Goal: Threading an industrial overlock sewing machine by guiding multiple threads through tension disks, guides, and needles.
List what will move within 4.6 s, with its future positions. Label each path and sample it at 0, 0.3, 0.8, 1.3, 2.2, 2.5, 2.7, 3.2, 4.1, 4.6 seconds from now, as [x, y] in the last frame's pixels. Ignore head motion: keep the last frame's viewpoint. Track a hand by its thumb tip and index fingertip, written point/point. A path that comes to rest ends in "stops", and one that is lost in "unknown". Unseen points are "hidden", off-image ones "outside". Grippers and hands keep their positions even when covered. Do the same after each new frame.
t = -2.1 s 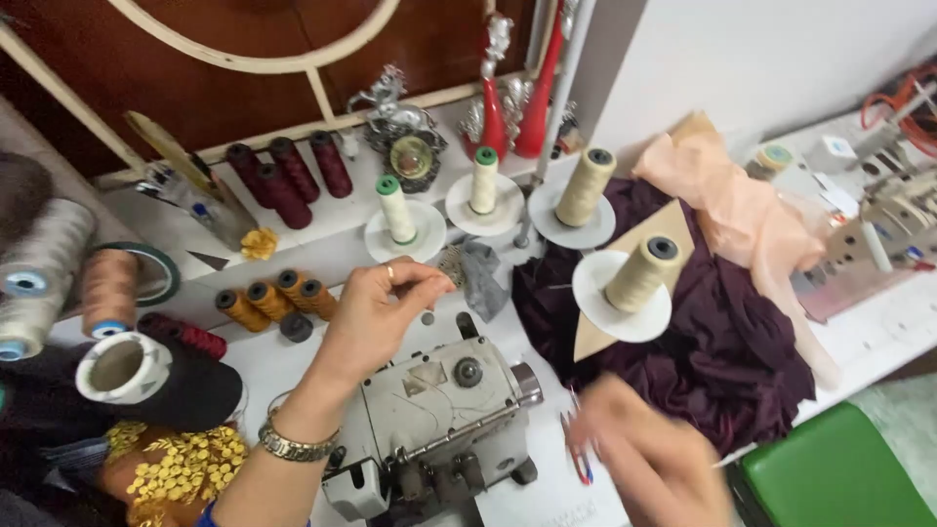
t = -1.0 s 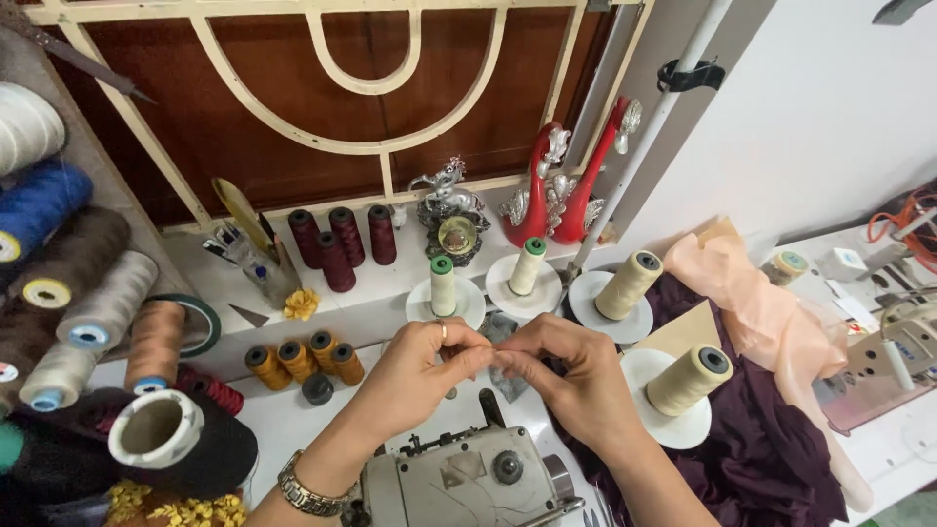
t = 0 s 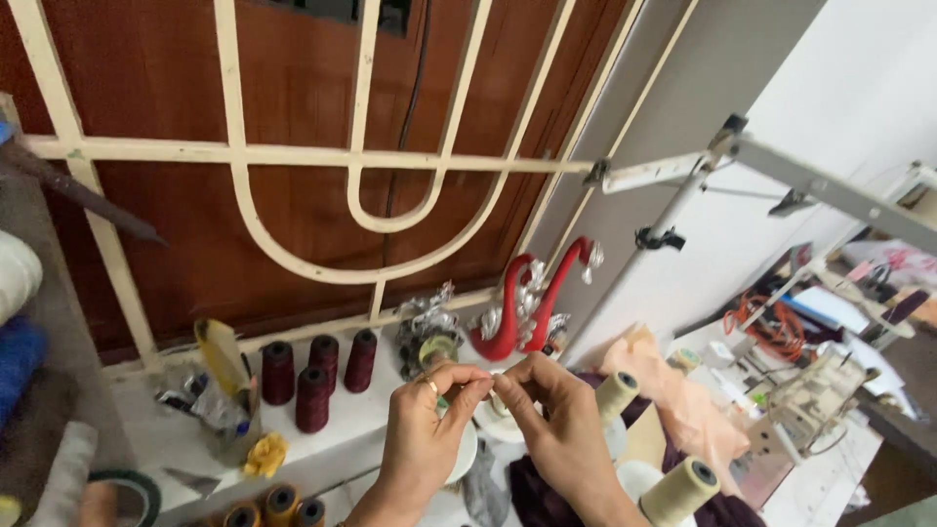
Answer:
cream thread strand: [492, 379] [503, 326] [541, 300] [542, 293] [548, 259] [570, 205] [588, 187] [594, 181] [585, 182] [582, 181]
left hand: [485, 383]/[488, 381] [494, 328]/[499, 333] [530, 290]/[539, 294] [531, 294]/[535, 289] [538, 263]/[546, 264] [545, 199]/[564, 206] [561, 182]/[572, 197] [568, 175]/[578, 187] [559, 170]/[579, 180] [564, 172]/[581, 176]
right hand: [498, 380]/[504, 399] [506, 327]/[517, 360] [580, 278]/[545, 324] [544, 301]/[544, 317] [670, 206]/[662, 161] [643, 201]/[630, 160] [645, 201]/[633, 163] [639, 208]/[630, 163] [628, 207]/[624, 169] [626, 204]/[621, 168]

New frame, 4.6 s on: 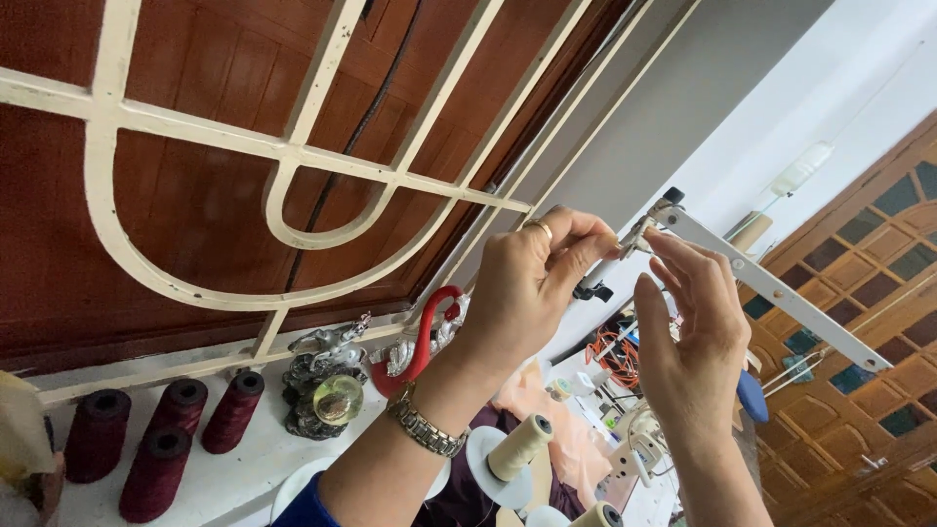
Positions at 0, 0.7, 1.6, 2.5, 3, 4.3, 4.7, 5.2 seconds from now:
cream thread strand: [619, 249] [637, 249] [641, 252] [643, 476] outside outside outside outside
left hand: [607, 236]/[611, 241] [629, 248]/[629, 249] [629, 254]/[629, 249] [654, 483]/[635, 461] outside outside outside outside
right hand: [648, 278]/[646, 238] [647, 282]/[670, 245] [658, 261]/[646, 271] outside outside outside outside outside

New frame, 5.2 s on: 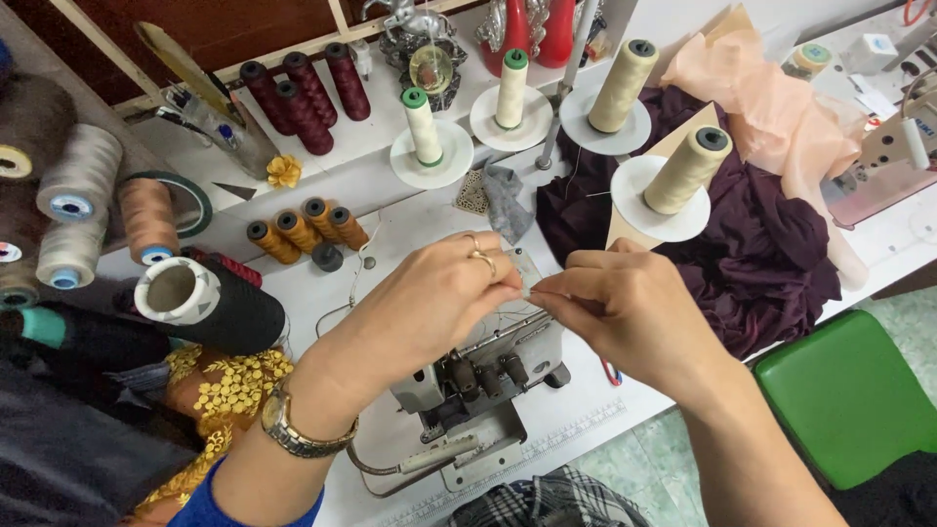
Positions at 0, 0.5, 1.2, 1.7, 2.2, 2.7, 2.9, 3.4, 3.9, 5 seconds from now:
cream thread strand: [526, 293] [489, 299] [443, 291] [493, 312] [508, 310] [503, 315] [506, 320] [506, 327] [495, 326] [498, 327]
left hand: [521, 294]/[505, 298] [456, 284]/[456, 287] [433, 278]/[439, 283] [479, 305]/[486, 309] [499, 317]/[503, 316] [500, 318]/[505, 319] [500, 320]/[505, 320] [493, 335]/[497, 340] [486, 335]/[487, 333] [486, 331]/[492, 335]
right hand: [531, 301]/[538, 307] [521, 311]/[519, 305] [467, 335]/[478, 332] [495, 308]/[497, 309] [515, 294]/[507, 296] [503, 328]/[496, 307] [505, 324]/[502, 314] [513, 312]/[510, 315] [501, 326]/[503, 332] [506, 331]/[506, 334]

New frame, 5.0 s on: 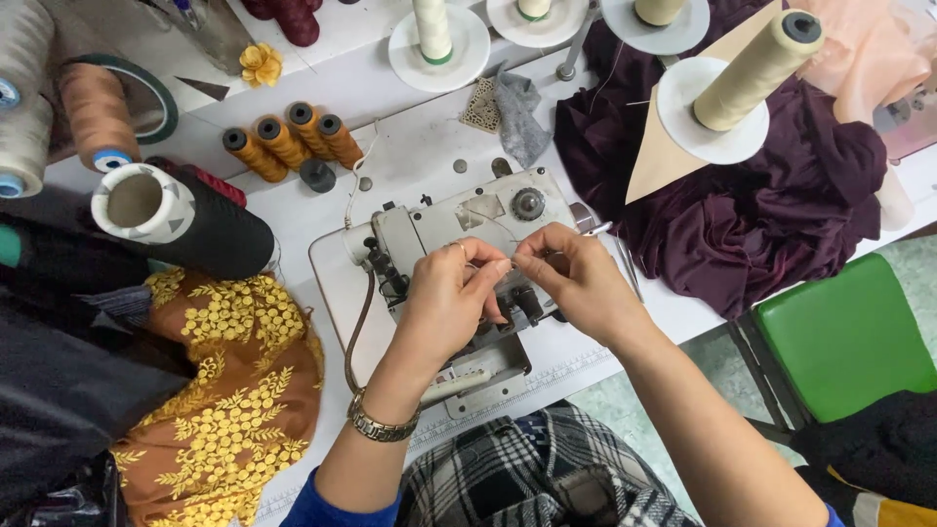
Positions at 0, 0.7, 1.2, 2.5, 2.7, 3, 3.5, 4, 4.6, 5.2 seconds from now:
cream thread strand: [512, 261] [510, 259] [508, 261] [517, 258] [523, 253] [508, 251] [462, 241] [472, 257] [578, 221] outside
left hand: [500, 264]/[506, 269] [502, 266]/[508, 271] [498, 258]/[501, 268] [498, 261]/[503, 272] [496, 261]/[501, 274] [481, 255]/[488, 255] [451, 233]/[446, 248] [461, 234]/[459, 250] [396, 195]/[391, 174] outside
right hand: [522, 266]/[521, 269] [520, 261]/[514, 262] [518, 272]/[516, 271] [540, 257]/[532, 252] [554, 253]/[548, 247] [536, 257]/[529, 250] [491, 279]/[480, 279] [482, 281]/[476, 278] [584, 225]/[582, 256] [628, 212]/[622, 249]

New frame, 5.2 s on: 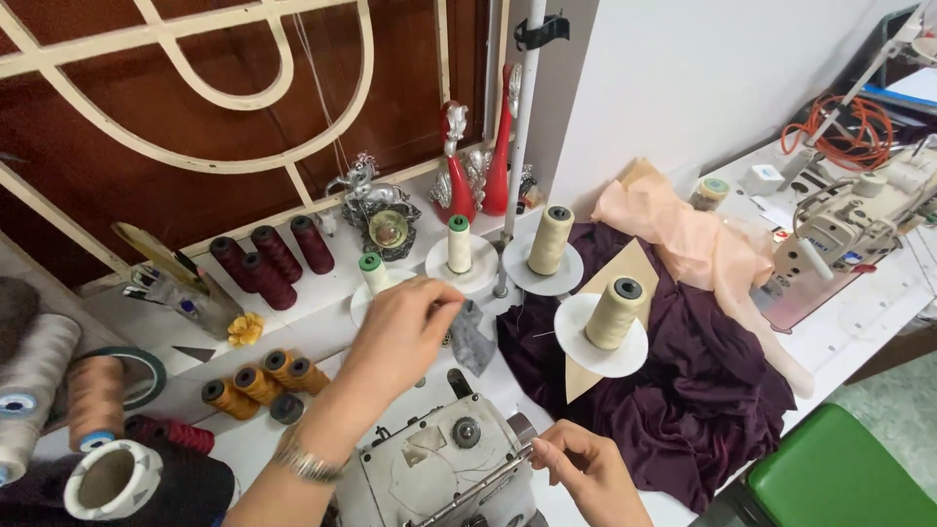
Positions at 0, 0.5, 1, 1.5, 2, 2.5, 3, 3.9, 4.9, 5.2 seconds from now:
cream thread strand: hidden [445, 279] [477, 289] [491, 186] [479, 154] [502, 193] [456, 95] [540, 227] [516, 289] [508, 260]
left hand: [458, 306]/[464, 303] [432, 285]/[443, 293] [477, 285]/[480, 298] [492, 181]/[495, 192] [474, 138]/[476, 165] [497, 201]/[506, 215] [436, 136]/[430, 143] [541, 238]/[541, 239] [492, 250]/[501, 259] [502, 263]/[511, 248]
right hand: [534, 441]/[538, 474] [527, 406]/[533, 433] [507, 362]/[514, 386] [513, 351]/[520, 375] [525, 265]/[521, 263] [496, 200]/[493, 199] [471, 53]/[472, 51] [550, 224]/[548, 226] [529, 293]/[517, 290] [614, 393]/[637, 424]

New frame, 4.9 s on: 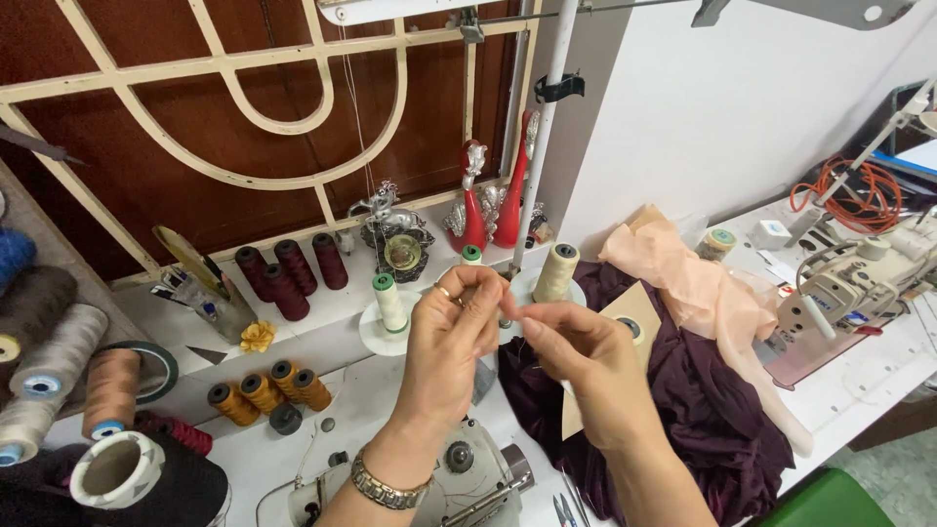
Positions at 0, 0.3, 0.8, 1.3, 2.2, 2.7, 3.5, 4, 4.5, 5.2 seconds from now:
cream thread strand: [514, 319] [509, 292] [510, 313] [503, 296] [510, 276] [500, 284] [509, 287] [546, 269] [574, 235] [515, 128]
left hand: [495, 282]/[503, 291] [503, 295]/[512, 281] [504, 305]/[485, 293] [493, 285]/[499, 276] [491, 279]/[496, 278] [494, 286]/[497, 284] [498, 289]/[498, 292] [540, 275]/[539, 280] [575, 243]/[576, 236] [518, 140]/[509, 122]
right hand: [526, 324]/[515, 321] [593, 420]/[613, 453] [517, 337]/[511, 295] [511, 297]/[511, 294] [528, 271]/[519, 266] [505, 290]/[503, 289] [511, 287]/[512, 307] [554, 276]/[547, 279] [577, 236]/[578, 255] [520, 128]/[525, 156]

